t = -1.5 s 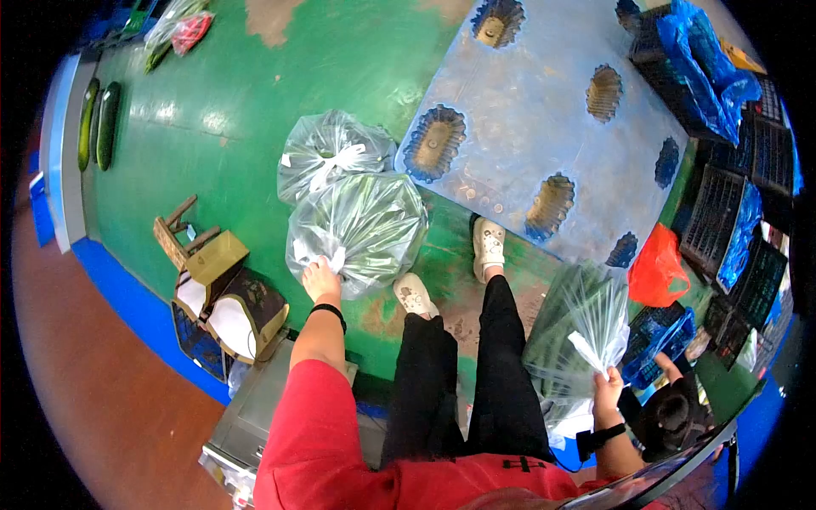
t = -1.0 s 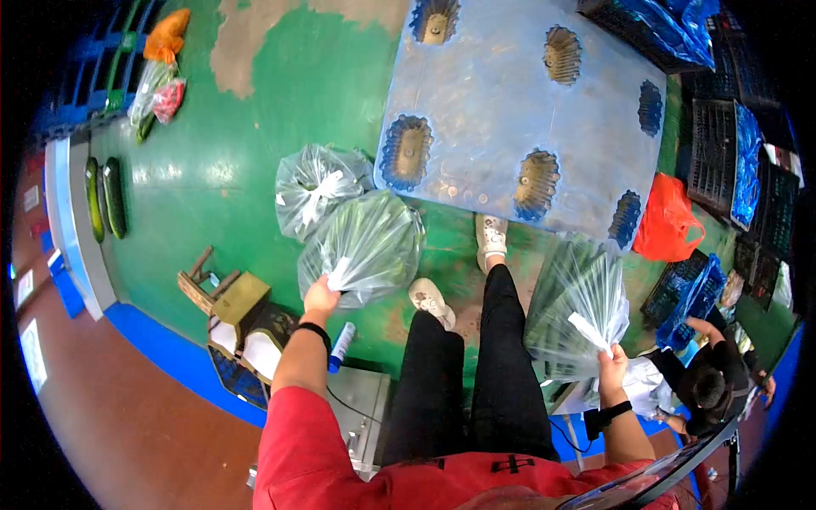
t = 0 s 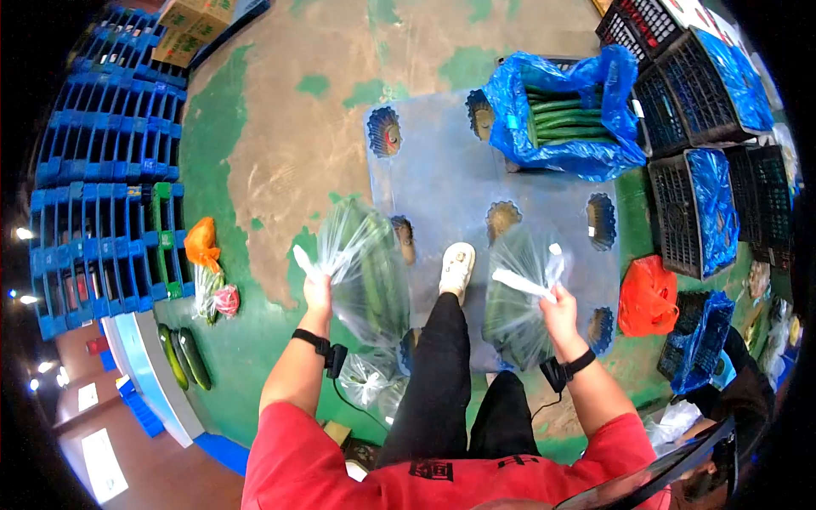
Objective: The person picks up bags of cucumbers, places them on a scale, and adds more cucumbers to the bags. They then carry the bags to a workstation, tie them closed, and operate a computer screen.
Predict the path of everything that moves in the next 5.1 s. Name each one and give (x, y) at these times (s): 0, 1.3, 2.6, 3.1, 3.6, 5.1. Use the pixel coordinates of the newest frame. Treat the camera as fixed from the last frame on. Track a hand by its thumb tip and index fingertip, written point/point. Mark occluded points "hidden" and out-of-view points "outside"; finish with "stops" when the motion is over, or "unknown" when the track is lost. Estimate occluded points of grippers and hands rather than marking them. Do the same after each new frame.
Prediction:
tied clear bag of cucumbers: (523, 296) (465, 137) (465, 137) (465, 137) (465, 137) hidden
tied clear bag of cucumbers: (371, 380) (371, 380) (374, 385) (380, 461) (348, 393) (386, 123)
tied clear bag of cucumbers: hidden (398, 409) (406, 423) (466, 445) (521, 325) (464, 121)
left hand: (327, 272)/(326, 270) (316, 414)/(307, 409) (367, 410)/(363, 408) (358, 470)/(353, 468) (303, 408)/(307, 410) (387, 133)/(377, 111)
right hand: (544, 298)/(548, 300) (521, 311)/(519, 295) (422, 442)/(422, 440) (482, 481)/(482, 476) (524, 333)/(515, 329) (489, 171)/(500, 152)

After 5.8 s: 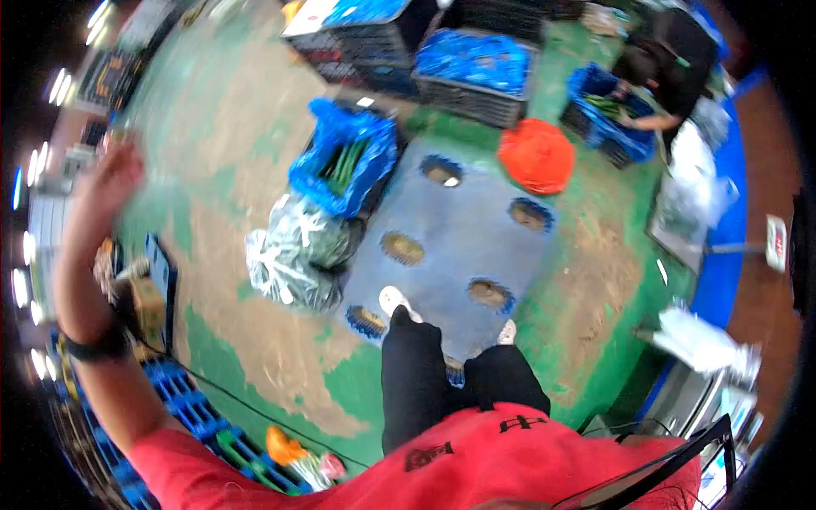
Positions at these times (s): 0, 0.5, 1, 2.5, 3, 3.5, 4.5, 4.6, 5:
clear handled bag of cucumbers: hidden (715, 208) (715, 208) (727, 184) (725, 181) (717, 183) stops

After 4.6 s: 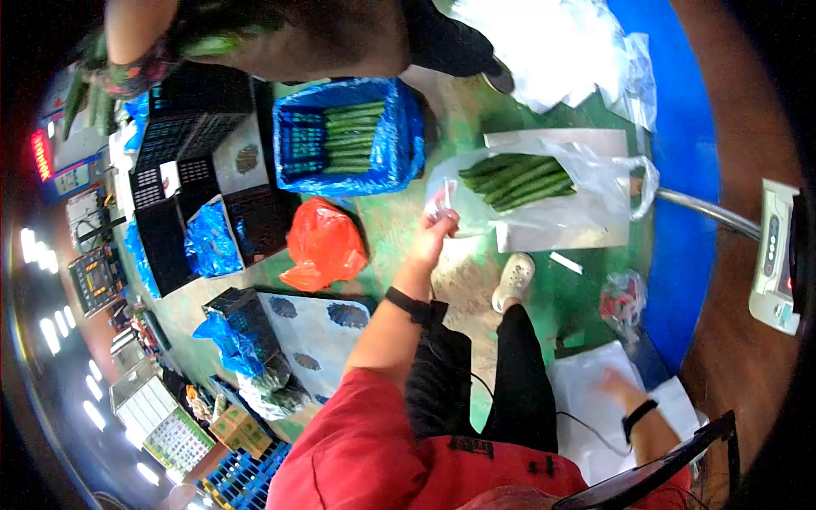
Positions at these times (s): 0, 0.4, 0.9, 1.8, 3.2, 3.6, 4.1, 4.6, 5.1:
clear handled bag of cucumbers: (523, 185) (528, 185) (522, 187) (526, 190) (535, 181) (585, 186) (538, 189) (530, 184) (551, 197)
left hand: (453, 216)/(449, 187) (463, 210)/(461, 184) (456, 207)/(448, 171) (446, 200)/(438, 157) (413, 183)/(416, 188) (421, 190)/(429, 185) (417, 208)/(418, 175) (411, 208)/(415, 204) (483, 239)/(486, 197)
right hand: (596, 379)/(601, 364) (545, 500)/(558, 485) (606, 452)/(623, 439) (672, 171)/(689, 165) (655, 151)/(633, 149) (648, 161)/(628, 151) (651, 171)/(633, 159) (628, 161)/(609, 148) (658, 202)/(641, 188)

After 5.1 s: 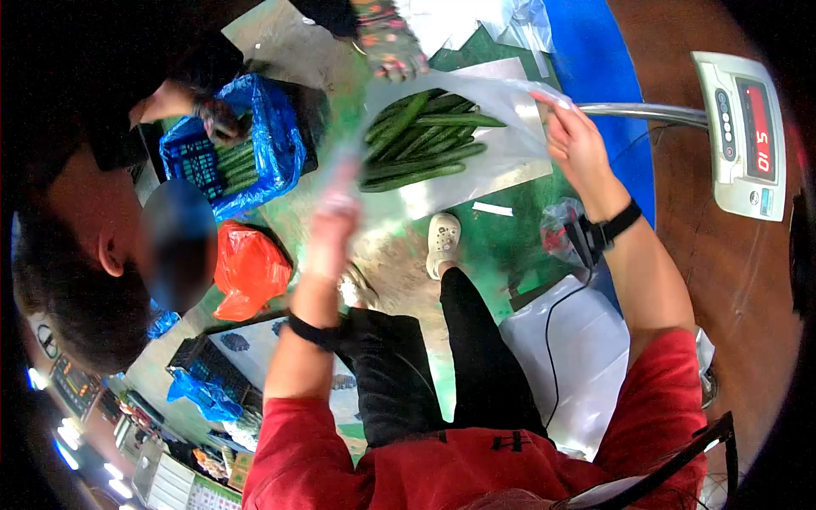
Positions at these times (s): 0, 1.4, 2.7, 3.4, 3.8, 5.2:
clear handled bag of cucumbers: (425, 140) (455, 143) (455, 149) (456, 134) stops
left hand: (347, 214)/(343, 166) (336, 173)/(342, 158) (364, 190)/(343, 147) (378, 175)/(347, 145) (582, 248)/(600, 235) (418, 315)/(424, 307)
right hand: (560, 106)/(534, 96) (588, 136)/(580, 132) (576, 145)/(584, 117) (564, 412)/(568, 411) (545, 407)/(552, 405) (748, 226)/(749, 229)

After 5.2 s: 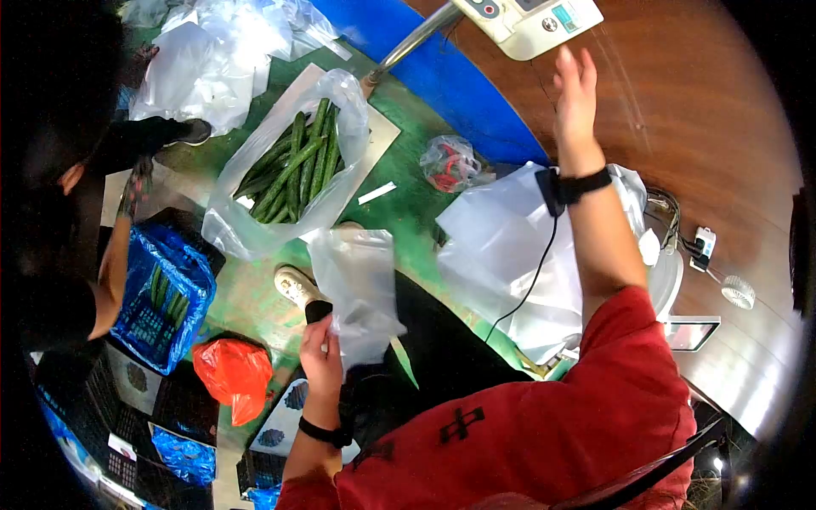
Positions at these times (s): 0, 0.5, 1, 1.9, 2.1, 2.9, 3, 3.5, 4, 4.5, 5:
clear handled bag of cucumbers: (291, 166) (291, 166) (291, 166) (291, 166) (291, 166) (343, 274) (385, 326) (502, 435) (606, 465) (631, 404) (598, 350)
empty clear plastic bag: (356, 291) (336, 295) (374, 272) (275, 336) (244, 336) (269, 312) stops
left hand: (332, 327)/(331, 319) (348, 313)/(348, 308) (415, 309)/(412, 314) (215, 399)/(213, 401) (198, 409)/(200, 408) (235, 367)/(243, 363) (277, 422)/(280, 413) (541, 467)/(533, 473) (648, 492)/(659, 488) (659, 437)/(673, 426) (636, 382)/(631, 388)
right hand: (559, 55)/(576, 53) (473, 173)/(479, 168) (500, 305)/(504, 304) (364, 255)/(370, 245) (352, 150)/(383, 119) (498, 366)/(502, 378) (532, 430)/(530, 439) (554, 492)/(549, 493) (631, 506)/(639, 501) (670, 438)/(671, 437) (635, 377)/(635, 376)

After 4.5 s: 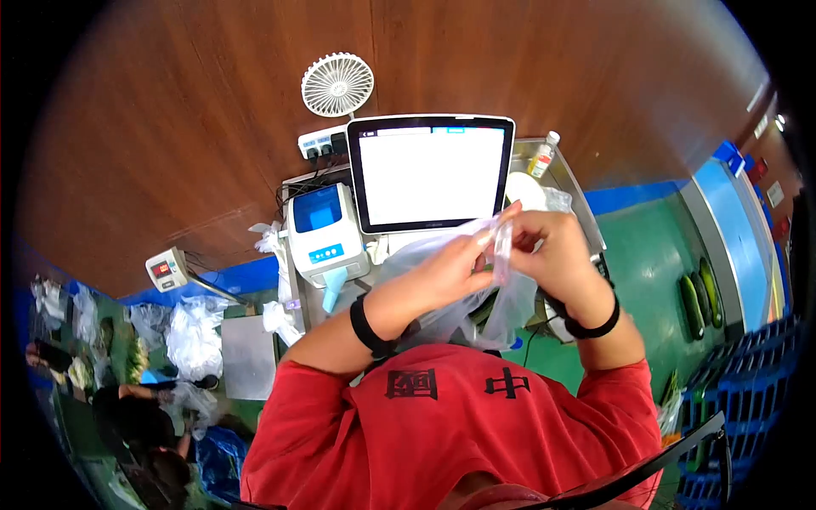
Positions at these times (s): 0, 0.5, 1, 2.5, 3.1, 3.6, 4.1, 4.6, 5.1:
clear handled bag of cucumbers: (465, 300) (453, 292) (454, 289) (443, 295) (448, 293) (432, 300) (430, 335) (398, 474) outside
small white sticker label: hidden hidden hidden hidden (407, 291) (405, 299) (425, 365) outside outside
left hand: (499, 281)/(513, 221) (379, 288)/(387, 298) (459, 247)/(461, 236) (330, 272)/(334, 272) (401, 313)/(405, 296) (389, 351)/(370, 330) (498, 494)/(495, 493) (552, 505)/(549, 502) (566, 500)/(563, 497)
right hand: (506, 249)/(511, 241) (528, 248)/(529, 247) (490, 223)/(488, 218) (472, 284)/(457, 265) (486, 297)/(476, 279) (481, 276)/(474, 267) (488, 360)/(482, 356) (441, 502)/(438, 503) outside

